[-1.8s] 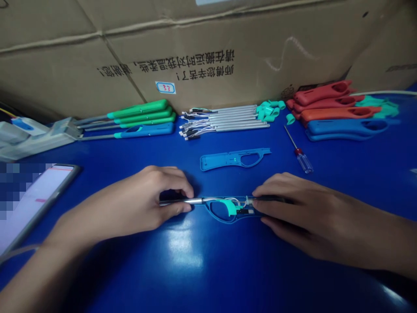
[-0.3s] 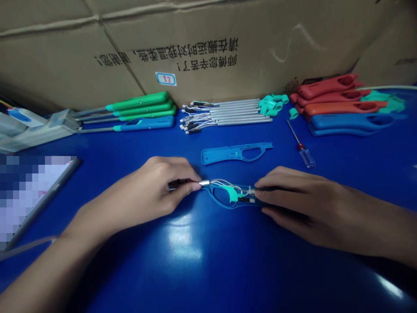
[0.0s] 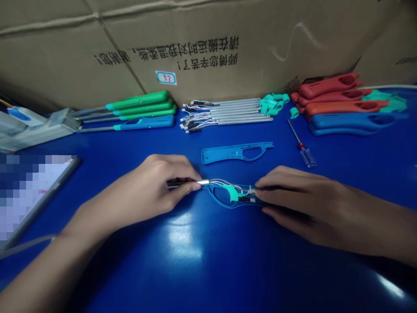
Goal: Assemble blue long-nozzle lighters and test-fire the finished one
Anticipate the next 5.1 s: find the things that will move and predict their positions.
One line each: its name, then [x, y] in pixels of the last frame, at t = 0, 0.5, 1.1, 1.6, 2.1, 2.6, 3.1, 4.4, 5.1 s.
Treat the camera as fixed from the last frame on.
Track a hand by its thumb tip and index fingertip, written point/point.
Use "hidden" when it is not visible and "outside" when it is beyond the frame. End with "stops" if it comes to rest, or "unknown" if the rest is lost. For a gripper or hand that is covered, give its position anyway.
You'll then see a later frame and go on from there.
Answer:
blue lighter body with metal nozzle: [229, 194] [230, 193] [230, 193] [230, 194] [230, 193] [230, 193] [231, 196] [237, 199] [237, 204]
left hand: [200, 186]/[204, 187] [202, 186]/[202, 190] [197, 184]/[201, 194] [200, 186]/[200, 191] [197, 184]/[200, 192] [199, 185]/[198, 192] [206, 190]/[217, 186] [221, 198]/[232, 196] [225, 200]/[240, 197]
right hand: [269, 209]/[263, 212] [269, 208]/[253, 205] [270, 209]/[253, 203] [271, 208]/[255, 204] [271, 209]/[255, 204] [271, 208]/[254, 205] [271, 209]/[255, 206] [271, 210]/[260, 210] [259, 216]/[246, 204]

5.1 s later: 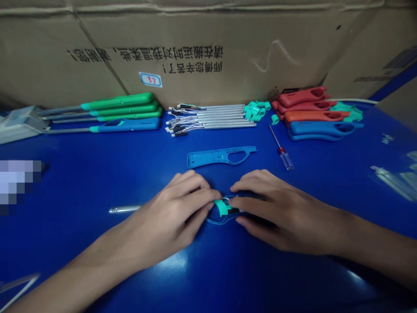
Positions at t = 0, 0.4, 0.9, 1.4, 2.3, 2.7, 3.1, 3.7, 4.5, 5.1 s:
blue lighter shell cover half: [220, 157] [220, 157] [220, 157] [220, 157] [220, 157] [220, 157] [220, 157] [220, 157] [258, 150] [270, 241]
left hand: [210, 205]/[224, 202] [212, 204]/[219, 197] [212, 208]/[213, 205] [215, 214]/[215, 208] [218, 221]/[214, 211] [216, 224]/[212, 198] [215, 223]/[204, 205] [213, 225]/[203, 200] [209, 221]/[203, 203] outside/[250, 222]
right hand: [242, 220]/[230, 208] [242, 219]/[230, 209] [242, 218]/[229, 207] [242, 220]/[229, 208] [242, 219]/[232, 208] [243, 219]/[230, 205] [244, 215]/[231, 205] [250, 176]/[238, 170] [299, 124]/[305, 104] [281, 192]/[298, 177]

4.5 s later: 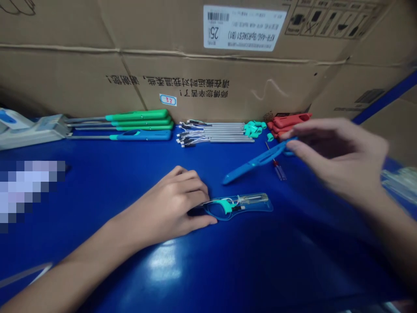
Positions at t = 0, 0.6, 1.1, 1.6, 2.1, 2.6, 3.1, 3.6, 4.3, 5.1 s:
blue lighter body with metal nozzle: [229, 206] [234, 197] [234, 197] [234, 197] [231, 206] [227, 208] [226, 208] [227, 208] [227, 210] [227, 199]
blue lighter shell cover half: [257, 162] [269, 229] [225, 179] [237, 184] [243, 198] [239, 201] [237, 203] [237, 203] [237, 204] [234, 194]
left hand: [216, 220]/[210, 205] [260, 284]/[251, 217] [220, 182]/[210, 184] [214, 186]/[208, 175] [200, 205]/[209, 201] [197, 214]/[201, 204] [198, 209]/[201, 205] [199, 207]/[199, 207] [201, 209]/[196, 212] [211, 204]/[212, 194]
right hand: [287, 145]/[290, 131] [273, 190]/[283, 179] [247, 216]/[245, 176] [267, 196]/[253, 180] [279, 205]/[270, 199] [273, 207]/[261, 202] [268, 209]/[256, 206] [268, 211]/[258, 207] [264, 210]/[257, 204] [253, 202]/[252, 203]

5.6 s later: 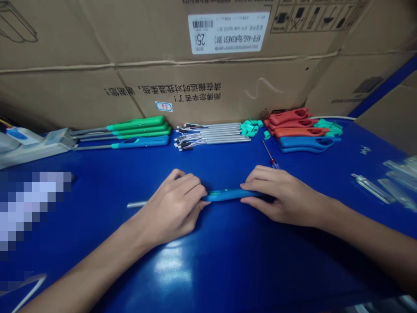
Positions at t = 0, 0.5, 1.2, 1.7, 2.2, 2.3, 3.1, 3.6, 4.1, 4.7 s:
blue lighter body with metal nozzle: [222, 197] [219, 196] [228, 211] [226, 200] [225, 200] [225, 200] [237, 221] [231, 211] [227, 206] [227, 201]
blue lighter shell cover half: [229, 193] [227, 192] [229, 195] [231, 197] [230, 198] [230, 198] [248, 227] [244, 215] [238, 210] [237, 202]
left hand: [208, 197]/[204, 201] [212, 199]/[208, 200] [231, 212]/[218, 216] [220, 205]/[221, 196] [214, 196]/[217, 195] [213, 196]/[216, 198] [216, 207]/[222, 203] [208, 191]/[207, 191] [210, 201]/[204, 196] [217, 202]/[207, 196]
right hand: [246, 198]/[240, 195] [240, 202]/[233, 189] [237, 213]/[235, 215] [241, 203]/[239, 205] [240, 204]/[237, 200] [238, 206]/[234, 200] [240, 253]/[225, 227] [248, 245]/[222, 214] [242, 245]/[220, 211] [237, 212]/[224, 196]

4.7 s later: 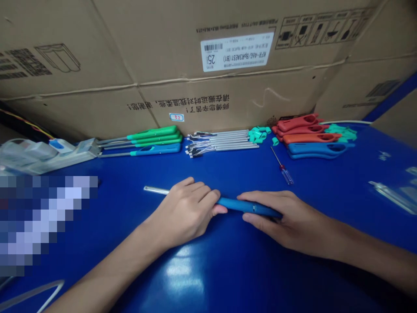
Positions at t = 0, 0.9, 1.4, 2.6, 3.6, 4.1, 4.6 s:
blue lighter body with metal nozzle: [237, 206] [232, 206] [233, 205] [233, 207] [235, 209] [233, 214] [234, 213]
blue lighter shell cover half: [247, 208] [238, 208] [238, 206] [240, 208] stops
left hand: [228, 207]/[218, 201] [230, 210]/[218, 206] [230, 209]/[217, 208] [232, 211]/[217, 213] [228, 213]/[216, 215] [229, 211]/[217, 220] [233, 220]/[225, 219]
right hand: [247, 217]/[234, 202] [248, 216]/[240, 206] [248, 215]/[244, 207] [251, 212]/[243, 207] [253, 215]/[242, 200] [246, 222]/[237, 214] [255, 220]/[241, 222]

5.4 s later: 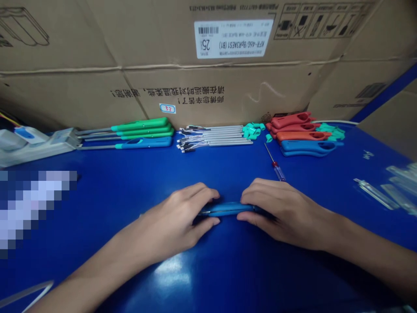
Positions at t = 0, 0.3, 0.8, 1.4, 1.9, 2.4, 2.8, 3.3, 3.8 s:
blue lighter body with metal nozzle: [225, 210] [227, 214] [230, 218] [237, 216] [238, 218] [243, 217] [242, 215] [239, 217] [239, 218]
blue lighter shell cover half: [233, 208] [234, 211] [233, 215] [242, 215] [241, 218] [249, 217] [248, 216] [243, 218] [242, 219]
left hand: [216, 216]/[221, 202] [214, 221]/[208, 221] [227, 221]/[216, 225] [224, 218]/[218, 223] [225, 220]/[223, 222] [218, 217]/[226, 211] [215, 217]/[228, 208] [227, 221]/[226, 220] [228, 220]/[227, 222]
right hand: [243, 218]/[242, 211] [243, 222]/[237, 211] [239, 224]/[238, 220] [239, 223]/[236, 217] [243, 226]/[246, 228] [245, 225]/[246, 227] [247, 221]/[245, 224] [245, 222]/[241, 219] [244, 225]/[243, 226]

